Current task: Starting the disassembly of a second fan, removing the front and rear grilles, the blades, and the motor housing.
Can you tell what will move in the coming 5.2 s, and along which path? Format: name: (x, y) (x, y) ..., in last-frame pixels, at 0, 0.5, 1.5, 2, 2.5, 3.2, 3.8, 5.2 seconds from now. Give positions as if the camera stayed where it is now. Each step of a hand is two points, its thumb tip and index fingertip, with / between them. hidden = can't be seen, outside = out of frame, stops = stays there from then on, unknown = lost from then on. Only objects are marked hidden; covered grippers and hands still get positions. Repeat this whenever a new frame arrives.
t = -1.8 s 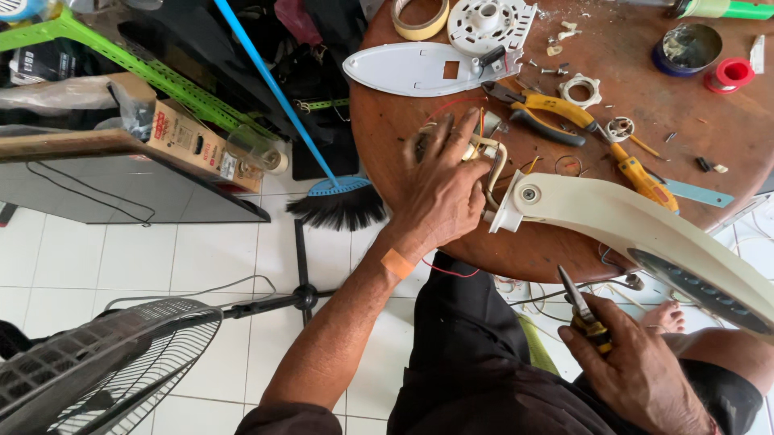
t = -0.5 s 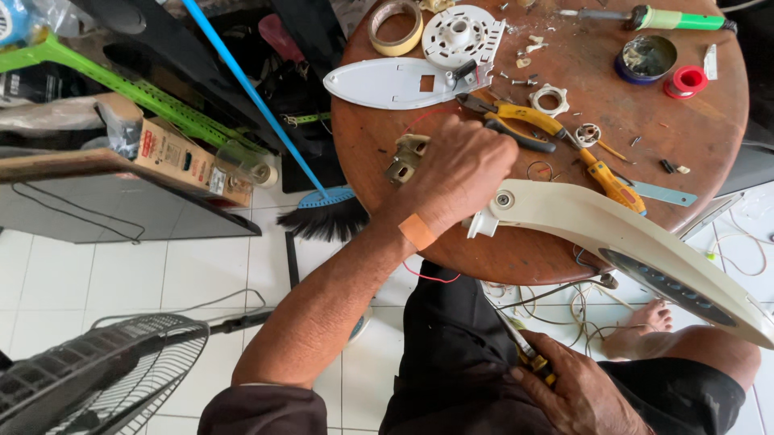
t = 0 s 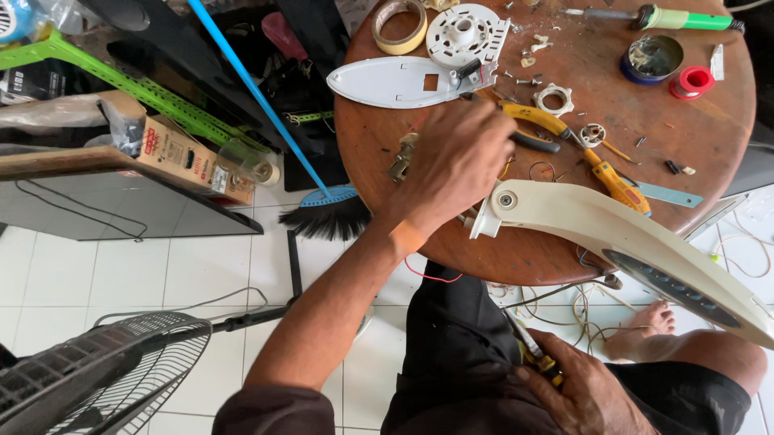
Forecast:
yellow and black needle-nose pliers: (533, 352) (529, 355) (526, 213) (479, 197) (499, 209) (527, 227) (516, 248) hidden
metal fan motor with wires: (408, 157) (422, 161) (420, 165) (429, 170) (429, 170) (429, 170) (429, 170) (425, 166)
left hand: (499, 150)/(497, 143) (453, 214)/(454, 211) (441, 233)/(446, 221) (418, 232)/(445, 212) (411, 228)/(443, 206) (433, 247)/(422, 218) (443, 243)/(455, 239) (424, 195)/(424, 193)
right hand: (520, 373)/(519, 330) (516, 374)/(516, 334) (572, 206)/(553, 178) (509, 165)/(518, 171) (495, 173)/(504, 169) (559, 237)/(546, 206) (548, 257)/(534, 217) unknown

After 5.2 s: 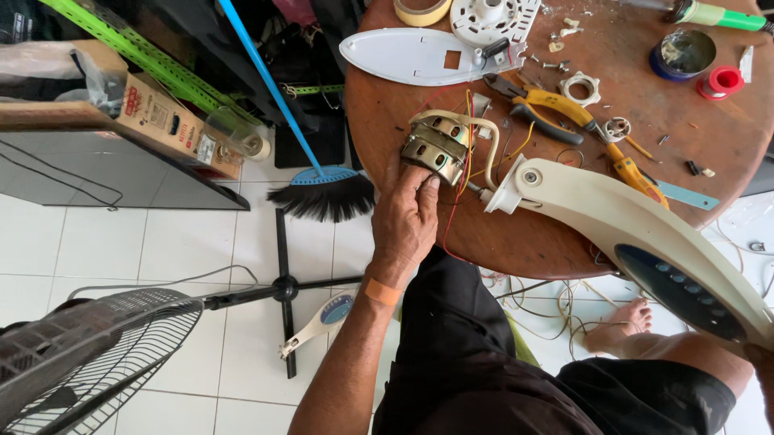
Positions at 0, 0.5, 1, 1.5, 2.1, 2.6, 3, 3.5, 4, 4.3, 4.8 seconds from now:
yellow and black needle-nose pliers: hidden hidden (745, 307) (673, 285) (537, 245) (531, 239) (533, 238) (530, 240) (533, 241) (533, 244) (540, 241)
left hand: (434, 178)/(434, 176) (434, 187)/(434, 185) (417, 189)/(417, 187) (479, 195)/(484, 182) (507, 223)/(499, 231) (505, 221)/(507, 225) (509, 220)/(510, 227) (508, 223)/(504, 232) (515, 224)/(501, 237) (514, 225)/(502, 238) (515, 223)/(507, 233)

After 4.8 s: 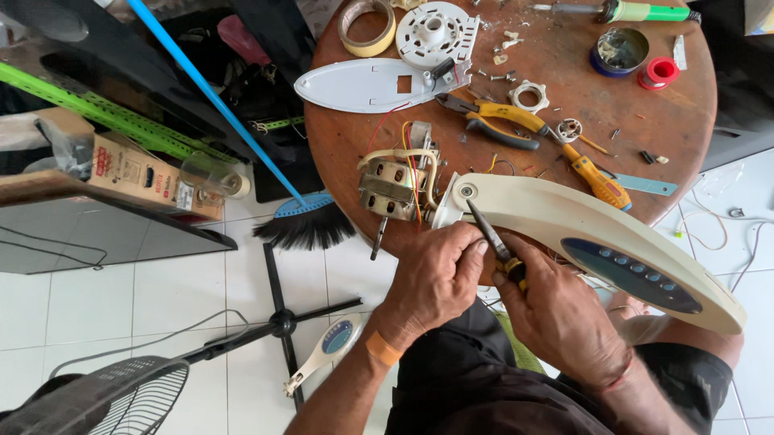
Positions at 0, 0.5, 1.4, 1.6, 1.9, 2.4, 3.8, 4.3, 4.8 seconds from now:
yellow and black needle-nose pliers: (507, 259) (479, 262) (627, 135) (617, 125) (622, 132) (540, 110) stops
metal fan motor with wires: (391, 188) (391, 188) (391, 188) (391, 188) (391, 188) (391, 188) (405, 198) stops
left hand: (480, 244)/(475, 254) (466, 246)/(471, 254) (375, 266)/(382, 253) (359, 260)/(365, 250) (359, 249)/(365, 239) (383, 254)/(390, 247) (382, 185)/(392, 179) (381, 187)/(391, 181) (379, 189)/(387, 186)
right hand: (500, 280)/(498, 230) (497, 289)/(474, 279) (633, 155)/(637, 123) (616, 148)/(629, 116) (631, 147)/(634, 119) (471, 144)/(463, 137) (413, 166)/(418, 163) (406, 75)/(395, 72) outside/(426, 25)

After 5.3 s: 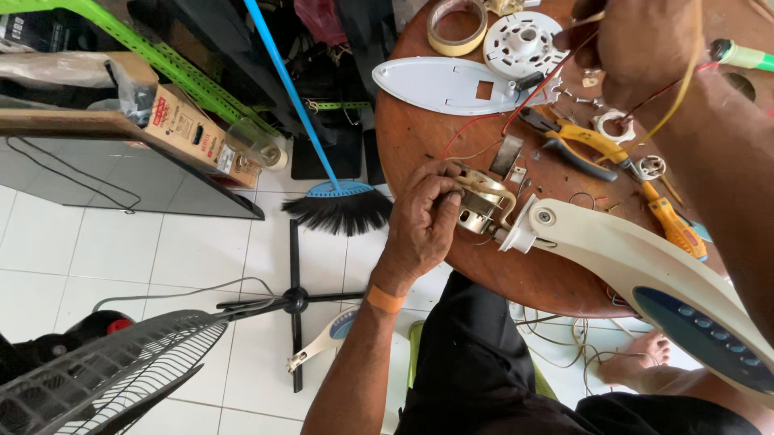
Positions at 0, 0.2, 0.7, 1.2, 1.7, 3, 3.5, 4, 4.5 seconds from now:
left hand: (454, 196)/(459, 194) (458, 192)/(468, 189) (467, 185)/(469, 182) (469, 177)/(458, 168) (471, 168)/(470, 166) (467, 154)/(465, 167) (460, 150)/(463, 152) (456, 155)/(461, 155) (463, 154)/(462, 152)
right hand: (615, 48)/(584, 22) (542, 42)/(541, 51) (525, 114)/(524, 96) (581, 179)/(571, 165) (481, 258)/(490, 227) (487, 221)/(497, 216) (565, 202)/(566, 185) (521, 178)/(522, 163) (524, 182)/(538, 167)

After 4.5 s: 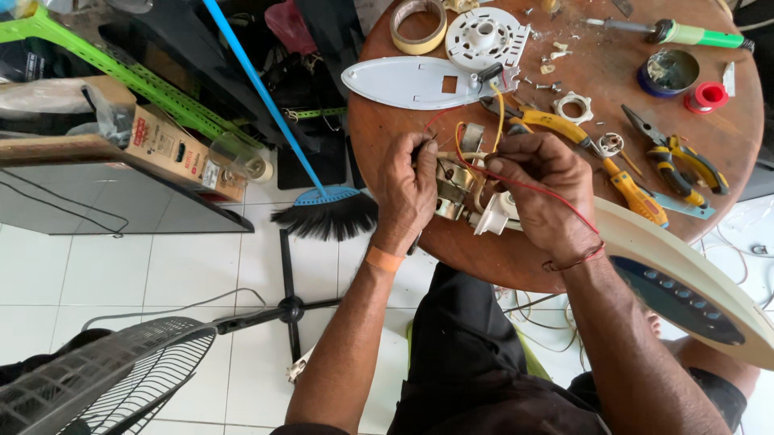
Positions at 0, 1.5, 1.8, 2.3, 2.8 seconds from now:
metal fan motor with wires: (451, 188) (440, 191) (432, 190) (430, 187) (450, 188)
right hand: (490, 162)/(502, 147) (459, 177)/(463, 169) (448, 173)/(465, 166) (440, 178)/(460, 172) (545, 235)/(544, 206)

